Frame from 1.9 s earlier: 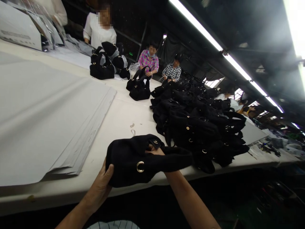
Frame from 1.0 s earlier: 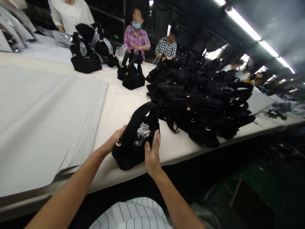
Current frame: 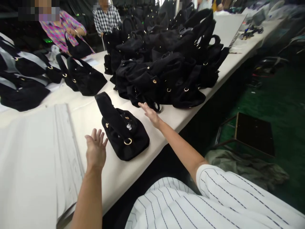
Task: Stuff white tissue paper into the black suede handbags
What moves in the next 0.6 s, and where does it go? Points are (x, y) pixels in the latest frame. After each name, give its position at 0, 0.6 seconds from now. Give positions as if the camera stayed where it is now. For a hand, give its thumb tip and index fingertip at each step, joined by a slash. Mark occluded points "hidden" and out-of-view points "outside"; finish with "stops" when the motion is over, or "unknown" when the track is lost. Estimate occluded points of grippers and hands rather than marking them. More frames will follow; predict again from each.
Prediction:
left hand: (87, 136)/(95, 129) (111, 135)/(111, 130)
right hand: (142, 104)/(136, 104) (145, 143)/(146, 132)

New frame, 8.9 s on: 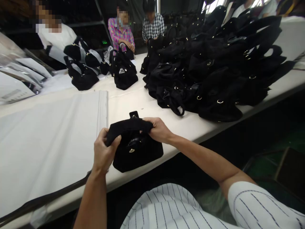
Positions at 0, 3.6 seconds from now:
black suede handbag with gold rings: (136, 146) (135, 134)
left hand: (121, 135)/(117, 135) (118, 145)/(115, 141)
right hand: (147, 131)/(141, 133) (150, 111)/(147, 95)

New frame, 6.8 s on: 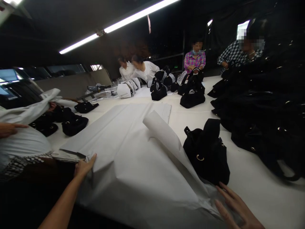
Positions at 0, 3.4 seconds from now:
white tissue paper sheet: (150, 165) outside
left hand: (97, 154)/(89, 160) (219, 206)/(224, 199)

